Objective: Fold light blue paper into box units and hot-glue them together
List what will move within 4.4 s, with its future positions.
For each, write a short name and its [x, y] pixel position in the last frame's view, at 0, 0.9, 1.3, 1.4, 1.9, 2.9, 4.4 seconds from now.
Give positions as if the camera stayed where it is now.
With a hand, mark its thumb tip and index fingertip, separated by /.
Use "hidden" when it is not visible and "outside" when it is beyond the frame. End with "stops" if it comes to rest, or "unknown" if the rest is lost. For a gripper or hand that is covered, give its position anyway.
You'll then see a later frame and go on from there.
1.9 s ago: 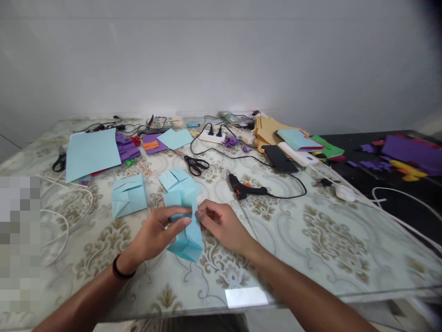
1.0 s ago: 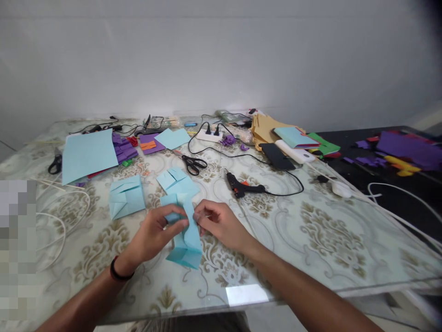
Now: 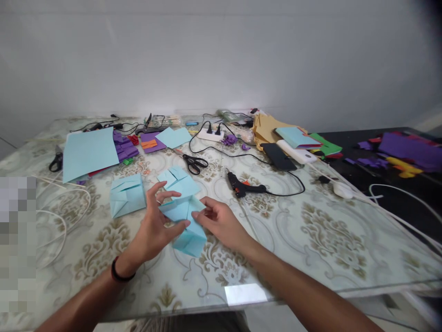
left hand: [188, 220]/[170, 186] [190, 217]/[182, 203] [190, 218]/[184, 205] [190, 218]/[182, 204] [188, 215]/[189, 224] [193, 225]/[191, 235] [183, 227]/[190, 213]
right hand: [190, 213]/[194, 214] [191, 211]/[197, 214] [187, 216]/[191, 217] [187, 217]/[190, 219] [191, 212]/[194, 214] [198, 210]/[197, 209] [205, 217]/[184, 203]

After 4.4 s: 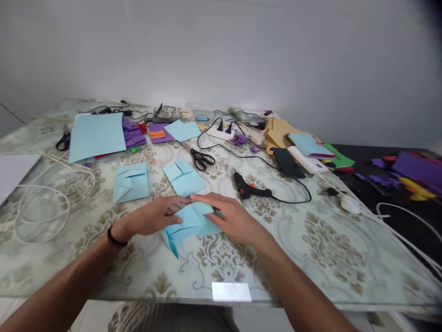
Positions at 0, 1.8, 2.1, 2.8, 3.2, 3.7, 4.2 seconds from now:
folded light blue paper: [190, 224] [187, 206] [186, 209] [188, 211] [188, 211] [191, 210] [183, 208]
left hand: [185, 220]/[193, 207] [181, 194]/[179, 201] unknown
right hand: [208, 213]/[188, 196] [200, 208]/[194, 203] [198, 204]/[192, 202] [200, 203]/[198, 202] [201, 205]/[197, 201] [202, 202]/[201, 203] [209, 223]/[200, 191]

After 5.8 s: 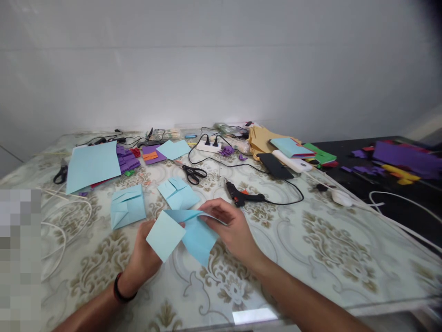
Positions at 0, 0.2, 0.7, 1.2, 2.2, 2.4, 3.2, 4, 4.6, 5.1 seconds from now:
folded light blue paper: [188, 231] [192, 225] [197, 256] [183, 256] [189, 237] [188, 236] [187, 240] [182, 241] [187, 236] [184, 231]
left hand: [183, 233]/[168, 248] [184, 233]/[182, 225] [151, 201]/[184, 222] [192, 237]/[183, 244] [191, 230]/[174, 245] unknown
right hand: [199, 216]/[202, 211] [204, 208]/[208, 204] [201, 233]/[197, 225] [195, 234]/[191, 210] [189, 226]/[192, 231] [192, 219]/[198, 230] [201, 216]/[194, 208] [201, 230]/[191, 213] [202, 227]/[193, 207] [195, 223]/[188, 215]

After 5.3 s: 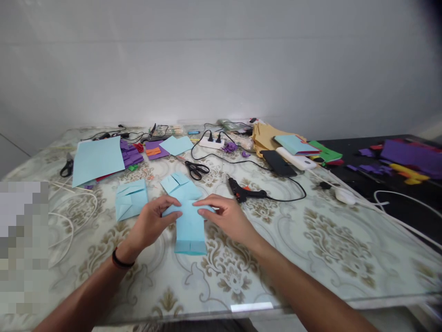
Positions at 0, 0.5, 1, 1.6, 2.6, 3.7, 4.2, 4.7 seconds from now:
folded light blue paper: [190, 226] [190, 230] [189, 231] [188, 227] [190, 241] [191, 246] [191, 240] [190, 251]
left hand: [182, 212]/[181, 206] [184, 210]/[179, 212] [180, 206]/[177, 213] [178, 203]/[177, 208] [190, 221]/[195, 223] [190, 230]/[190, 225] [188, 234]/[188, 221] [191, 222]/[187, 233]
right hand: [197, 211]/[192, 205] [196, 209]/[197, 213] [197, 208]/[199, 214] [199, 206]/[199, 211] [195, 217]/[197, 221] [191, 218]/[195, 221] [191, 220]/[197, 224] [190, 221]/[190, 222]

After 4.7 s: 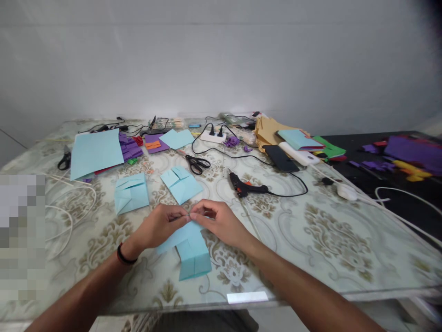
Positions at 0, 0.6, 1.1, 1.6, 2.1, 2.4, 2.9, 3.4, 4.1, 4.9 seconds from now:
folded light blue paper: [190, 245] [181, 230] [190, 228] [191, 239] [192, 236] [193, 228] [189, 231] [192, 236] [194, 243] [195, 239]
left hand: [191, 216]/[188, 227] [184, 209]/[180, 219] unknown
right hand: [190, 215]/[190, 217] [203, 206]/[205, 211] [196, 210]/[200, 212] [196, 212]/[196, 214] [195, 210]/[196, 215] [199, 204]/[199, 208] [194, 211]/[197, 215] [194, 212]/[202, 222] [190, 218]/[191, 221] [192, 213]/[193, 219]

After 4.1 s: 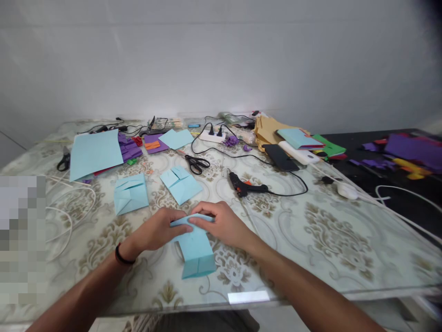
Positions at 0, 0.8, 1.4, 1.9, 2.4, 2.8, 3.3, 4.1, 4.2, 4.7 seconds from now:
folded light blue paper: [194, 243] [195, 239] [195, 234] [196, 234] [186, 228] [189, 232] [186, 244] [184, 239] [184, 239] [180, 240]
left hand: [192, 226]/[182, 233] [193, 226]/[180, 232] [191, 222]/[178, 226] [189, 214]/[186, 217] [183, 215]/[188, 205] [170, 234]/[185, 227] [168, 252]/[185, 235] [152, 265]/[167, 239] [151, 263]/[167, 240] [176, 233]/[184, 213]
right hand: [190, 219]/[191, 221] [191, 213]/[193, 219] [191, 214]/[192, 212] [193, 213]/[196, 209] [196, 222]/[190, 208] [198, 228]/[184, 219] [201, 258]/[184, 236] [221, 257]/[201, 239] [220, 255]/[201, 239] [189, 231]/[186, 220]

